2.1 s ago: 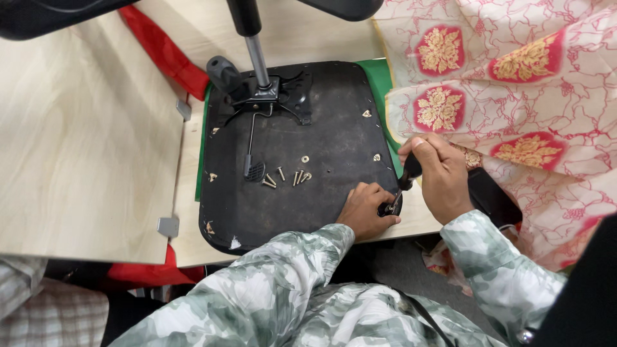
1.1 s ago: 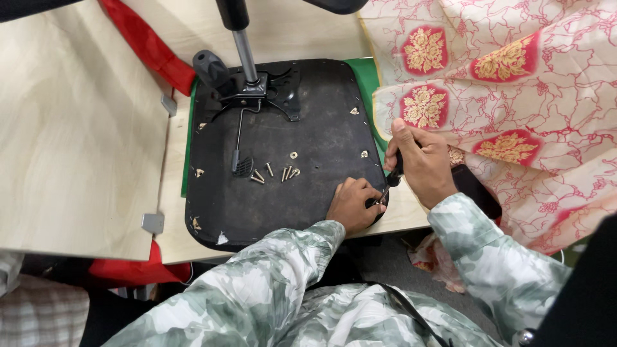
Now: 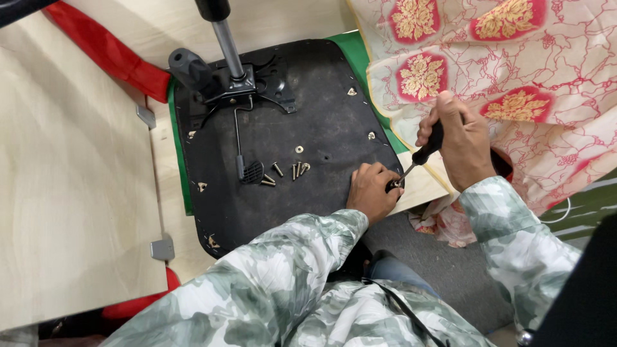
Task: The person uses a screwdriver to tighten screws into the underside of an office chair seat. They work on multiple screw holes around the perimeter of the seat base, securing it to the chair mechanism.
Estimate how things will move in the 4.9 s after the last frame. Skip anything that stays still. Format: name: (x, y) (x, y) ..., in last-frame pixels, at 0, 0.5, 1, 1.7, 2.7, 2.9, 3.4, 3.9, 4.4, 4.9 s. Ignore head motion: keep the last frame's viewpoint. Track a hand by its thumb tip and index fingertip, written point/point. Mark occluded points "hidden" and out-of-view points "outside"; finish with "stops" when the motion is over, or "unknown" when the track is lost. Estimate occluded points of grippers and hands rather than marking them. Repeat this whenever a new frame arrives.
black-handled screwdriver: (421, 156) (409, 157) (417, 151) (423, 158) (420, 159) (417, 158) (419, 149) (428, 156) (430, 153) (415, 157)
metal screw: (397, 184) (401, 183) (406, 179) (404, 183) (393, 186) (399, 185) (412, 180) (409, 187) (399, 185) (397, 182)
right hand: (446, 96)/(432, 120) (408, 121)/(412, 127) (432, 98)/(412, 122) (424, 120)/(414, 118) (434, 122)/(436, 129) (422, 121)/(410, 119) (429, 98)/(408, 115) (433, 117)/(424, 115) (471, 88)/(445, 122) (430, 127)/(434, 128)

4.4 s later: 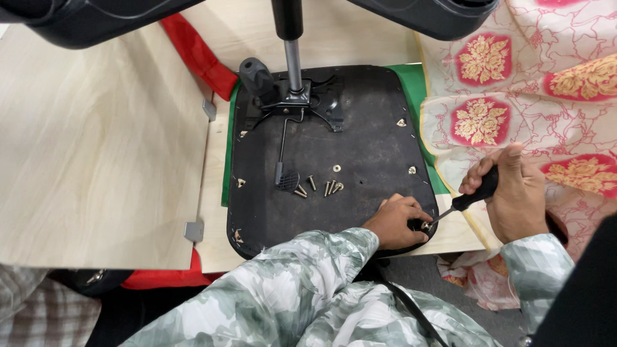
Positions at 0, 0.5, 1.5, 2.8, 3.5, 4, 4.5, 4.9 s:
black-handled screwdriver: (464, 200) (448, 201) (464, 208) (453, 207) (457, 196) (452, 193) (456, 201) (459, 210)
metal screw: (426, 226) (424, 222) (440, 229) (428, 228) (439, 229) (438, 227) (434, 227) (435, 231)
right hand: (519, 146)/(485, 173) (469, 176)/(472, 177) (496, 173)/(473, 177) (474, 179)/(463, 182) (462, 139)/(455, 165) (467, 151)/(447, 157) (469, 153)/(455, 168) (494, 175)/(468, 179)

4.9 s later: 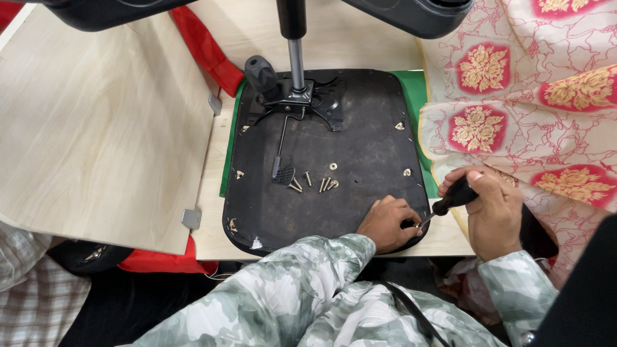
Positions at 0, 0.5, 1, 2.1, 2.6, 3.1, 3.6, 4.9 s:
black-handled screwdriver: (443, 206) (441, 207) (446, 204) (443, 204) (441, 206) (441, 206) (450, 194) (439, 201)
right hand: (477, 173)/(453, 177) (455, 176)/(432, 169) (484, 164)/(455, 167) (479, 157)/(451, 172) (462, 174)/(453, 180) (454, 167)/(450, 173) (480, 152)/(459, 157) (460, 166)/(446, 171)

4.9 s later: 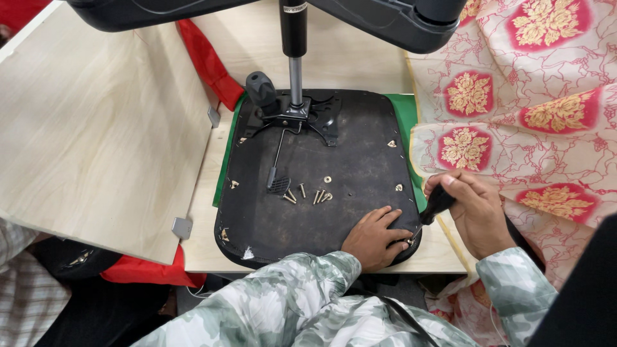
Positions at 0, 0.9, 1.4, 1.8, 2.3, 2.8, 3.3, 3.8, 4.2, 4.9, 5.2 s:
black-handled screwdriver: (429, 214) (432, 215) (435, 226) (440, 220) (431, 221) (433, 217) (432, 214) (434, 217) stops
right hand: (450, 180)/(436, 185) (459, 171)/(443, 179) (461, 191)/(464, 196) (476, 172)/(457, 189) (460, 188)/(454, 194) (469, 167)/(451, 185) (458, 181)/(448, 181) (448, 176)/(446, 182) (473, 170)/(453, 187) (464, 173)/(452, 186) (465, 173)/(448, 189)

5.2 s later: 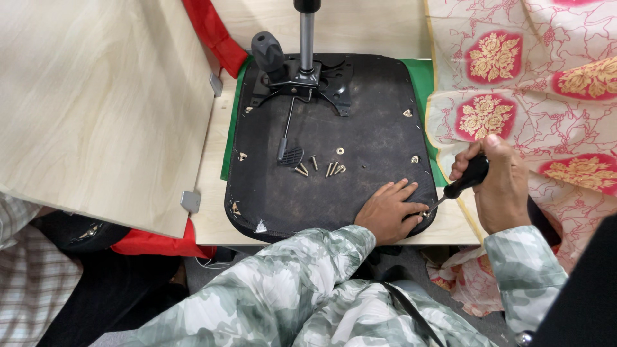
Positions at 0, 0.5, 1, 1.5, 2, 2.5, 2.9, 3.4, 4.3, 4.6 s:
black-handled screwdriver: (454, 190) (453, 193) (449, 187) (448, 188) (458, 193) (456, 190) (442, 183) (448, 188) (454, 189) (449, 187)
left hand: (420, 220)/(426, 208) (419, 219)/(425, 208) (419, 219)/(426, 208) (419, 220)/(426, 208) (420, 221)/(425, 209) (417, 220)/(423, 208) (419, 236)/(420, 201) (406, 238)/(422, 201) stops
right hand: (494, 139)/(473, 157) (479, 157)/(478, 162) (490, 133)/(465, 159) (484, 148)/(458, 152) (483, 148)/(481, 156) (500, 135)/(471, 157) (462, 145)/(450, 150) (450, 156)/(448, 147) (458, 150)/(455, 148) (458, 135)/(446, 153)

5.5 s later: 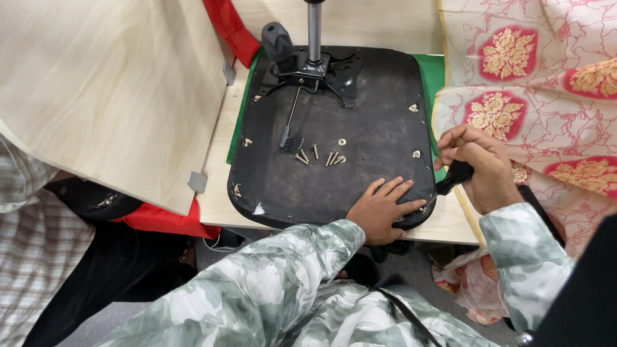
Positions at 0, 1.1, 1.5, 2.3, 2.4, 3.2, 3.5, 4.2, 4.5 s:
right hand: (456, 150)/(444, 146) (474, 157)/(472, 161) (481, 128)/(465, 149) (476, 154)/(476, 149) (475, 154)/(466, 144) (470, 159)/(457, 159) (484, 136)/(473, 147) (487, 132)/(459, 154) (483, 152)/(467, 158)

